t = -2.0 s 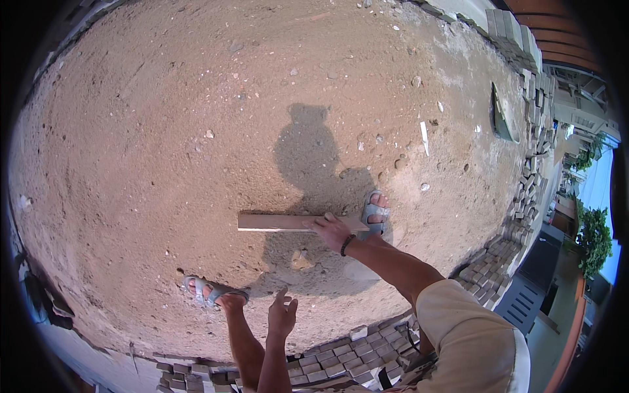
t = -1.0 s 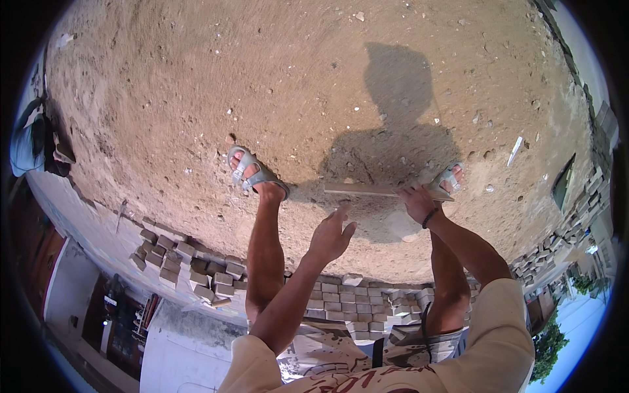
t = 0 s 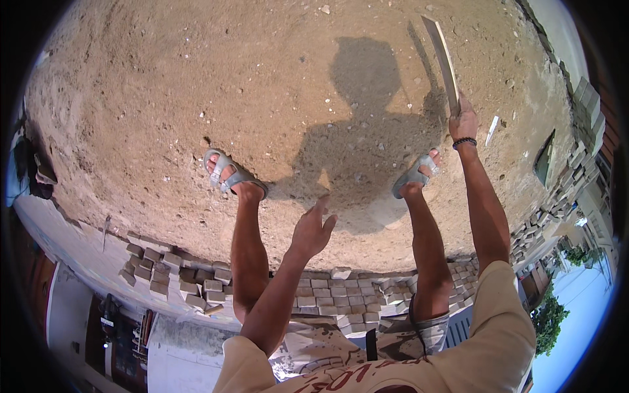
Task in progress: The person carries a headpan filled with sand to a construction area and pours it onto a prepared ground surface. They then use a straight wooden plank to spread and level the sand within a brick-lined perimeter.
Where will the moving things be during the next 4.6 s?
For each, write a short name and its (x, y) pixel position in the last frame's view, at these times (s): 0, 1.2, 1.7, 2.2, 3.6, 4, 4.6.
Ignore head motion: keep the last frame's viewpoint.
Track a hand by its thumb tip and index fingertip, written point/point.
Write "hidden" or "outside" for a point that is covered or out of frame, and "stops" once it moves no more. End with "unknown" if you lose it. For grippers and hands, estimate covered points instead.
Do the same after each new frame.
flat wooden plank: (447, 77) (296, 2) (502, 77) outside (459, 127) (483, 84) (535, 223)
left hand: (335, 218)/(327, 198) (305, 202)/(297, 182) (320, 206)/(309, 187) (305, 192)/(293, 172) (279, 189)/(273, 164) (207, 271)/(204, 262) (301, 321)/(304, 315)
right hand: (455, 109)/(457, 87) (312, 9)/outside (507, 76)/(511, 78) outside (475, 131)/(473, 122) (487, 131)/(489, 121) (522, 233)/(523, 220)

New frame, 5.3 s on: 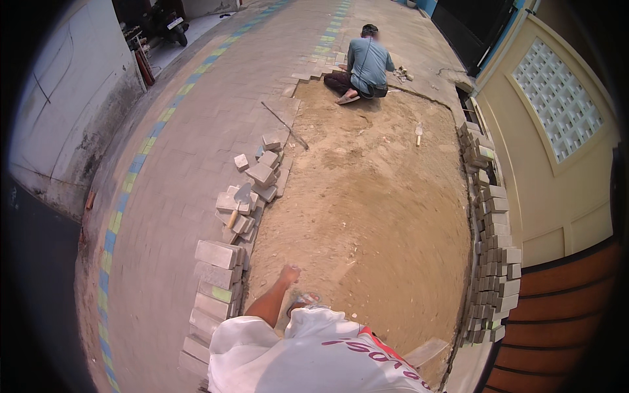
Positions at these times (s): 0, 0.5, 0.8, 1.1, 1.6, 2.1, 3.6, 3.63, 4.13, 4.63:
flat wooden plank: (423, 355) (410, 363) (398, 373) (381, 390) outside outside outside outside outside outside
left hand: (299, 270)/(299, 269) (279, 297)/(281, 293) (278, 285)/(278, 285) (288, 274)/(286, 276) (319, 303)/(317, 299) (321, 344)/(317, 338) outside outside outside outside
right hand: (406, 342)/(407, 343) (403, 354)/(404, 355) (389, 368)/(390, 370) (372, 390)/(371, 392) outside outside outside outside outside outside

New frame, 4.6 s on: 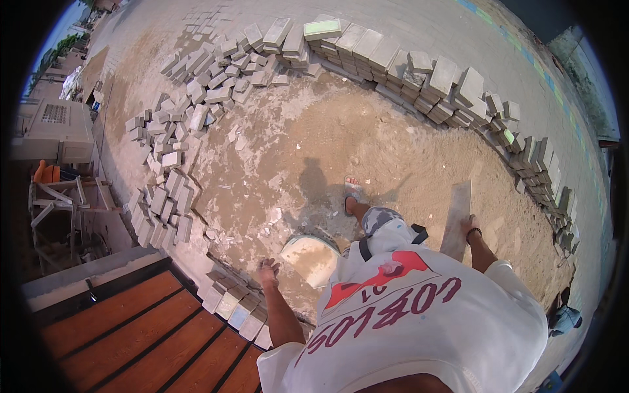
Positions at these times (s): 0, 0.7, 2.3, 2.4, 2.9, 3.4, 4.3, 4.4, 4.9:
flat wooden plank: (457, 222) (392, 245) (371, 205) (371, 203) (367, 204) (340, 143) (382, 149) (396, 154) (360, 152)
left hand: (267, 259)/(265, 258) (246, 152)/(247, 153) (354, 175)/(358, 174) (350, 174)/(354, 174) (327, 113)/(333, 110) (302, 98)/(306, 89) (302, 127)/(309, 119) (301, 127)/(308, 119) (306, 129)/(314, 121)
right hand: (461, 220)/(466, 219) (391, 260)/(396, 257) (350, 213)/(356, 216) (350, 211)/(356, 214) (351, 208)/(356, 211) (339, 149)/(343, 151) (384, 152)/(388, 156) (391, 155)/(396, 159) (361, 158)/(367, 159)

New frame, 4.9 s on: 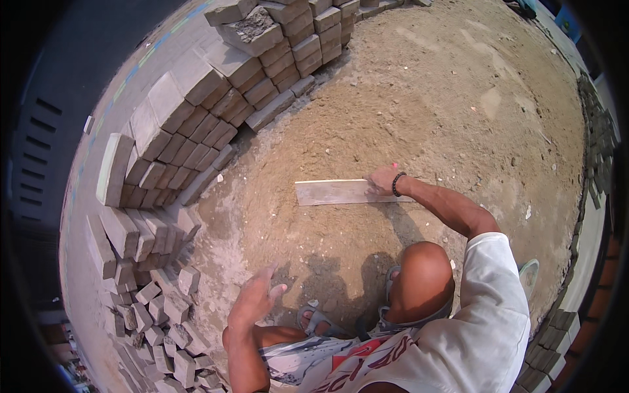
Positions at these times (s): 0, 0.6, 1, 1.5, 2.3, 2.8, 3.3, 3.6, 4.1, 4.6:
flat wooden plank: (356, 192) (361, 129) (364, 147) (390, 92) (322, 168) (330, 228) (295, 180) (282, 182) (327, 143) (361, 138)
left hand: (283, 287)/(272, 264) (273, 298)/(260, 276) (275, 295)/(262, 274) (271, 320)/(253, 300) (284, 287)/(269, 265) (266, 316)/(249, 296) (264, 320)/(245, 296) (269, 333)/(249, 307) (271, 320)/(251, 293) (267, 335)/(247, 311)
right hand: (368, 192)/(372, 184) (367, 134)/(373, 127) (370, 149)/(373, 141) (395, 94)/(399, 91) (327, 170)/(326, 166) (333, 219)/(333, 214) (299, 172)/(297, 169) (284, 182)/(284, 175) (328, 141)/(335, 135) (365, 134)/(370, 132)

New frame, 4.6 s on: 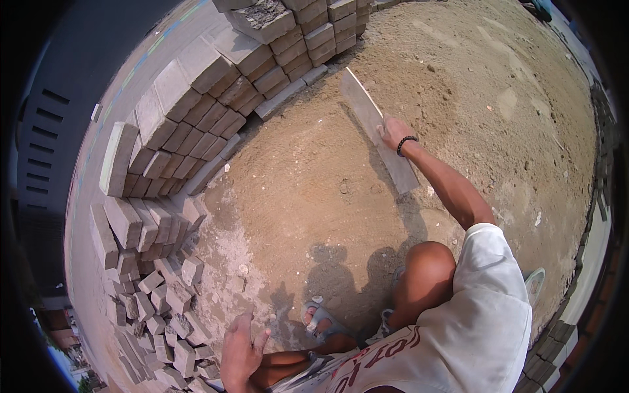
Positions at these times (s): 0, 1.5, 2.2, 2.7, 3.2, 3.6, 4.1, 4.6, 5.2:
flat wooden plank: (379, 130) (386, 119) (366, 152) (308, 206) (348, 209) (340, 246) (482, 179) (364, 151) (384, 133)
left hand: (269, 332)/(250, 306) (275, 327)/(258, 304) (301, 326)/(284, 302) (287, 354)/(265, 331) (275, 347)/(256, 324) (289, 315)/(278, 286) (288, 304)/(278, 276) (285, 321)/(269, 294) (279, 333)/(263, 306)
right hand: (384, 126)/(390, 124) (395, 121)/(389, 117) (382, 161)/(373, 152) (318, 202)/(301, 206) (376, 218)/(371, 211) (345, 250)/(349, 242) (480, 181)/(487, 179) (365, 156)/(365, 149) (381, 133)/(382, 127)

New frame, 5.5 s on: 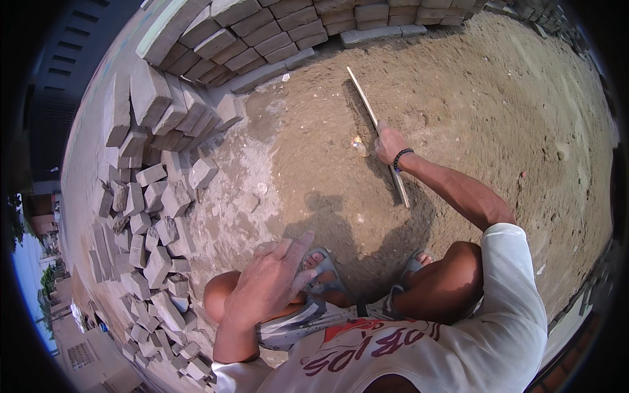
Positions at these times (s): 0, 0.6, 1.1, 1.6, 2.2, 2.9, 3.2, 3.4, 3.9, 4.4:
flat wooden plank: (380, 135) (398, 138) (323, 139) (287, 167) (346, 111) (455, 128) (516, 189) (490, 162) (530, 206) (548, 258)
left hand: (307, 275)/(304, 236) (299, 289)/(291, 244) (321, 279)/(320, 234) (310, 275)/(304, 230) (280, 273)/(274, 230) (305, 257)/(314, 217) (312, 260)/(318, 228) (313, 257)/(315, 223) (308, 216)/(318, 188) (292, 202)/(291, 184)
right hand: (380, 140)/(381, 131) (392, 139)/(400, 124) (331, 133)/(332, 116) (293, 178)/(290, 157) (343, 114)/(348, 95) (458, 130)/(465, 130) (515, 188)/(520, 192) (492, 163)/(497, 166) (534, 208)/(535, 214) (553, 256)/(554, 255)

